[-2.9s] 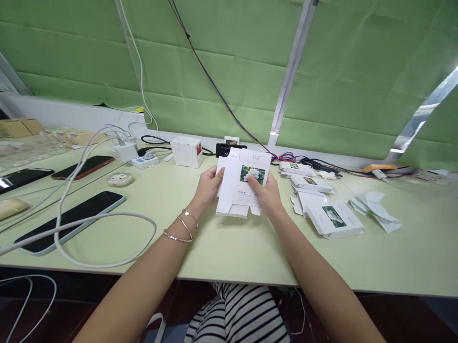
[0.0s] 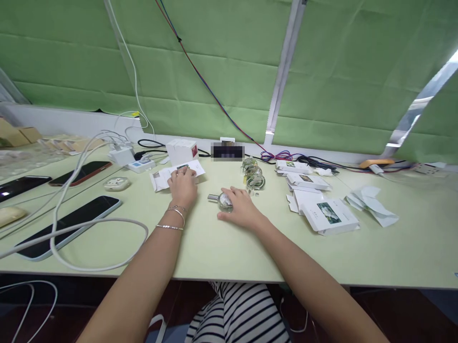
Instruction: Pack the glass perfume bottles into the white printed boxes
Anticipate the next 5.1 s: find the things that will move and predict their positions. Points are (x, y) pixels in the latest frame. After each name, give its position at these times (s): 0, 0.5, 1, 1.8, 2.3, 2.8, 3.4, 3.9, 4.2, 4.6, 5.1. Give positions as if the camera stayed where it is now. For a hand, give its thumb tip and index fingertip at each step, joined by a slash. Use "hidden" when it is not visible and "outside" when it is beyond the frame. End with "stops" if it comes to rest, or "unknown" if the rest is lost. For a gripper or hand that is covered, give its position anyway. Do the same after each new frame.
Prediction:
round glass perfume bottle with green label: (226, 201) (233, 194) (231, 195) (232, 195) (229, 197) (233, 196) (229, 195) (231, 197) stops
small silver bottle cap: (213, 198) (226, 180) (233, 183) (219, 179) (212, 177) hidden hidden hidden hidden hidden hidden
left hand: (192, 179)/(197, 173) (232, 195)/(231, 189) (231, 196)/(232, 191) (236, 186)/(238, 183) (215, 181)/(217, 176) (237, 185)/(234, 187) (224, 177)/(225, 179) (222, 192)/(226, 191) (224, 188)/(221, 186) (217, 183)/(219, 178) (222, 184)/(225, 181)
right hand: (219, 213)/(221, 190) (238, 184)/(233, 188) (229, 191)/(230, 192) (226, 199)/(227, 189) (225, 200)/(229, 193) (226, 200)/(226, 187) (226, 200)/(229, 194) (229, 199)/(233, 194) (231, 198)/(236, 194) (231, 199)/(236, 194) (236, 199)/(236, 189)

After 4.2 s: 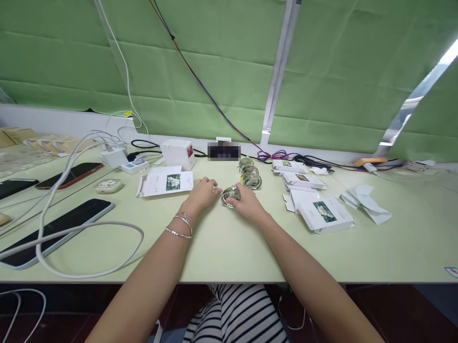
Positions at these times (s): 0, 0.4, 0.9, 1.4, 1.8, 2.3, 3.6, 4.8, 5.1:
flattened white box with green flower print and its insert: (167, 182) (167, 182) (167, 182) (167, 182) (167, 182) (167, 182) (167, 182) (181, 199) (177, 197)
round glass perfume bottle with green label: (230, 196) (230, 197) (230, 196) (229, 197) (229, 197) (240, 184) (261, 195) (254, 195) (254, 195)
left hand: (220, 189)/(217, 187) (213, 183)/(215, 178) (218, 184)/(221, 181) (213, 179)/(217, 174) (213, 186)/(217, 181) (224, 196)/(228, 198) (254, 216)/(251, 205) (182, 184)/(180, 184) (177, 175)/(165, 172)
right hand: (228, 199)/(232, 195) (228, 199)/(232, 195) (232, 200)/(232, 190) (233, 200)/(232, 192) (233, 200)/(231, 192) (242, 188)/(241, 178) (266, 200)/(261, 188) (270, 194)/(262, 187) (277, 189)/(270, 182)

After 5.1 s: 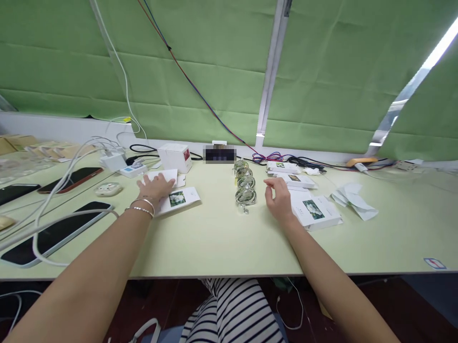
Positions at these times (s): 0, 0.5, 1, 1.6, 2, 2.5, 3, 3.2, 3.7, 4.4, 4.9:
flattened white box with green flower print and its insert: (174, 198) (165, 243) (200, 242) (242, 289) (344, 256) (324, 228) (317, 222) (312, 216) (319, 215) stops
open white box with green flower print: (314, 211) (314, 211) (314, 211) (314, 211) (314, 211) (308, 196) (305, 191) (302, 188) stops
white box with red flower print: (176, 159) (176, 159) (176, 159) (176, 159) (176, 159) (176, 159) (176, 159) (176, 159) (176, 159) (174, 155) (193, 176)
left hand: (175, 177)/(164, 175) (161, 209)/(162, 209) (197, 277)/(193, 253) (162, 288)/(154, 276) (165, 282)/(156, 274) (165, 284)/(157, 275) (167, 281)/(158, 272) (166, 283)/(159, 274) (178, 250)/(177, 239) (190, 157)/(184, 150) (199, 168)/(191, 161)
right hand: (269, 188)/(262, 182) (155, 297)/(163, 246) (236, 253)/(219, 231) (260, 296)/(245, 279) (365, 283)/(336, 256) (349, 250)/(320, 229) (340, 246)/(314, 219) (335, 239)/(311, 212) (354, 225)/(326, 198) (203, 231)/(200, 237) (202, 208)/(206, 183)

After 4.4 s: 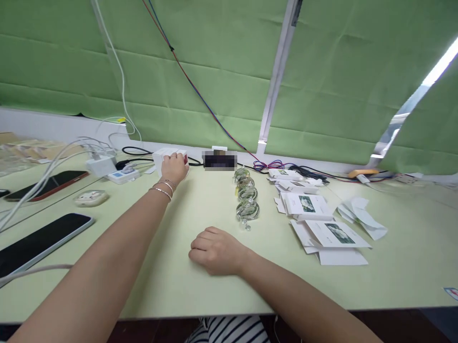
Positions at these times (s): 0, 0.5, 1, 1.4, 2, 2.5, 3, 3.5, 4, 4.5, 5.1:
white box with red flower print: (172, 162) (191, 187) (197, 202) (202, 203) (200, 201) (192, 201) (194, 203) (208, 186) (204, 184) (194, 180) (222, 170)
round glass perfume bottle with red label: hidden hidden hidden hidden hidden hidden (168, 191) hidden hidden hidden (155, 201)
left hand: (188, 165)/(183, 156) (198, 178)/(190, 169) (199, 173)/(200, 184) (202, 181)/(207, 194) (193, 178)/(197, 192) (187, 204)/(191, 202) (162, 173)/(164, 178) (169, 182)/(169, 179) (160, 173)/(166, 169) (153, 165)/(153, 165) (196, 187)/(203, 184)
right hand: (199, 253)/(196, 260) (199, 225)/(205, 196) (185, 222)/(211, 187) (195, 218)/(206, 190) (199, 217)/(201, 194) (204, 218)/(197, 195) (210, 218)/(198, 199) (204, 199)/(213, 189) (216, 199)/(217, 181) (221, 200)/(221, 182) (224, 186)/(230, 179)

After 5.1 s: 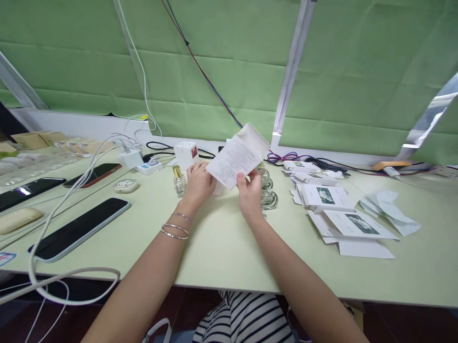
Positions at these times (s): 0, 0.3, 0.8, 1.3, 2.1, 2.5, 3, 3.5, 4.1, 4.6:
white box with red flower print: (238, 157) (247, 158) (242, 161) (230, 157) (219, 188) (217, 185) (153, 196) (159, 194) (165, 192) (160, 182)
white cardboard box insert: (218, 189) (218, 189) (218, 189) (218, 189) (214, 207) (208, 206) (153, 218) (153, 211) (153, 203) (153, 194)
round glass perfume bottle with red label: (180, 184) (180, 184) (180, 184) (180, 184) (180, 184) (180, 184) (180, 184) (180, 184) (180, 184) (201, 164)
small gold bottle cap: (177, 171) (177, 171) (177, 171) (177, 171) (177, 171) (177, 171) (177, 171) (177, 171) (177, 171) (195, 157)
left hand: (213, 175)/(219, 172) (223, 171)/(222, 158) (225, 172)/(212, 169) (212, 175)/(213, 180) (228, 186)/(211, 182) (224, 188)/(214, 185) (159, 186)/(148, 181) unknown
right hand: (241, 173)/(245, 167) (246, 168)/(248, 166) (241, 176)/(243, 170) (254, 165)/(245, 166) (234, 200)/(231, 185) (232, 196)/(230, 187) (232, 192)/(229, 188) stops

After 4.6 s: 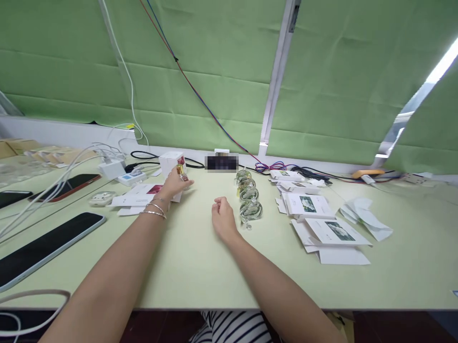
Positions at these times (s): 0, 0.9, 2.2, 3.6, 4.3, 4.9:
white box with red flower print: (143, 195) (156, 201) (183, 195) (165, 190) stops
white cardboard box insert: (135, 209) hidden (187, 205) (159, 204) stops
round glass perfume bottle with red label: (183, 178) (209, 209) (210, 209) (207, 208) (211, 208) (224, 207)
small gold bottle cap: (180, 170) (215, 194) (216, 194) (204, 197) hidden hidden
left hand: (191, 179)/(180, 170) (172, 207)/(160, 197) (177, 209)/(182, 194) (207, 198)/(208, 199) (219, 190)/(219, 194) (219, 190)/(219, 194)

